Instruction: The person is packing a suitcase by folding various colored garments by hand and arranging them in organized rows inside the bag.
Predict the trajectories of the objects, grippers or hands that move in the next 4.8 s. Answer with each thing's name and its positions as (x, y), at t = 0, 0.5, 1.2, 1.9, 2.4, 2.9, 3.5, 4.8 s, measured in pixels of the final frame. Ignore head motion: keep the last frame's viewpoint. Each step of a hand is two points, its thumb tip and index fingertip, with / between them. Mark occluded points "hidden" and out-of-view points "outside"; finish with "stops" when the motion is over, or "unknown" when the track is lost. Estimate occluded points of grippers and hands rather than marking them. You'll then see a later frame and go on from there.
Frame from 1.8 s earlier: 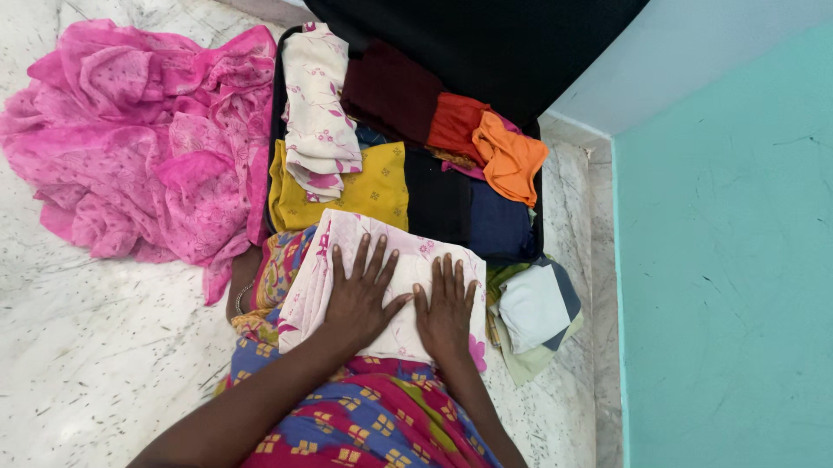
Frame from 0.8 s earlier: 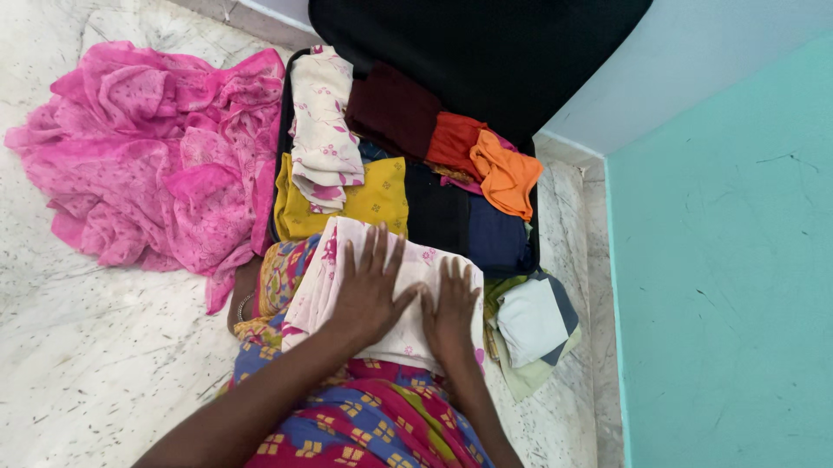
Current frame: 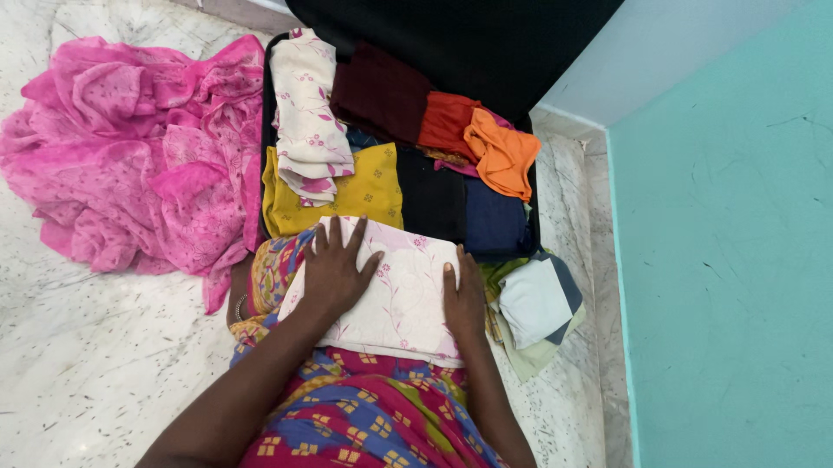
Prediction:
white cloth with pink floral print: (383, 291) (391, 294) (399, 284) (385, 292) (386, 292) (383, 296) (386, 290) (389, 295)
left hand: (380, 254)/(359, 215) (360, 249)/(332, 234) (335, 302)/(337, 291) (407, 313)/(397, 270) (363, 301)/(353, 254) (413, 296)/(396, 250) (363, 250)/(344, 217) (362, 242)/(333, 231)
right hand: (448, 268)/(462, 250) (457, 278)/(468, 267) (471, 346)/(467, 338) (396, 300)/(415, 264) (465, 301)/(474, 283) (397, 285)/(413, 254) (457, 271)/(472, 264) (461, 275)/(467, 274)

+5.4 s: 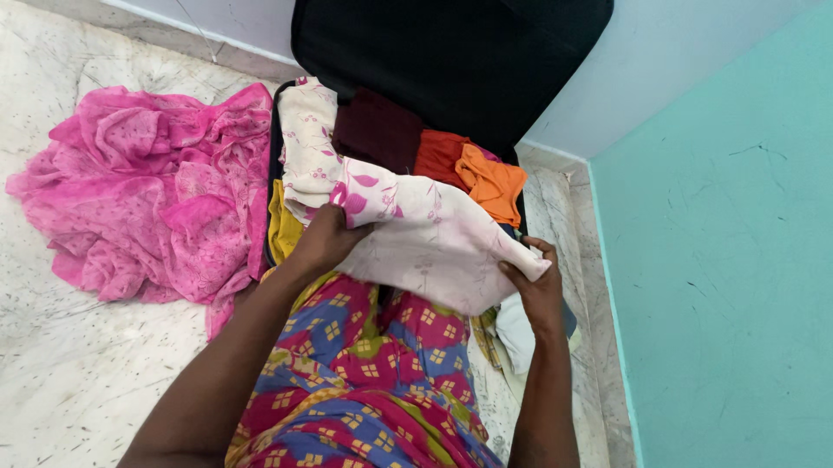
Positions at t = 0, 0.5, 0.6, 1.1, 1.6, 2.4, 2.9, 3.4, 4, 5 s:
white cloth with pink floral print: (427, 239) (388, 296) (389, 295) (391, 292) (388, 299) (386, 309) stops
left hand: (374, 230)/(366, 218) (308, 320)/(317, 323) (290, 310)/(313, 312) (332, 319)/(353, 290) (321, 341)/(337, 323) (320, 359)/(319, 345) (398, 316)/(382, 274) (356, 288)/(332, 251) (405, 317)/(390, 276) (413, 326)/(393, 282)
right hand: (502, 266)/(526, 242) (468, 361)/(447, 350) (481, 361)/(454, 353) (434, 357)/(437, 316) (465, 362)/(437, 331) (451, 338)/(447, 313) (406, 304)/(424, 275) (458, 299)/(471, 288) (399, 310)/(418, 280) (392, 322)/(409, 286)

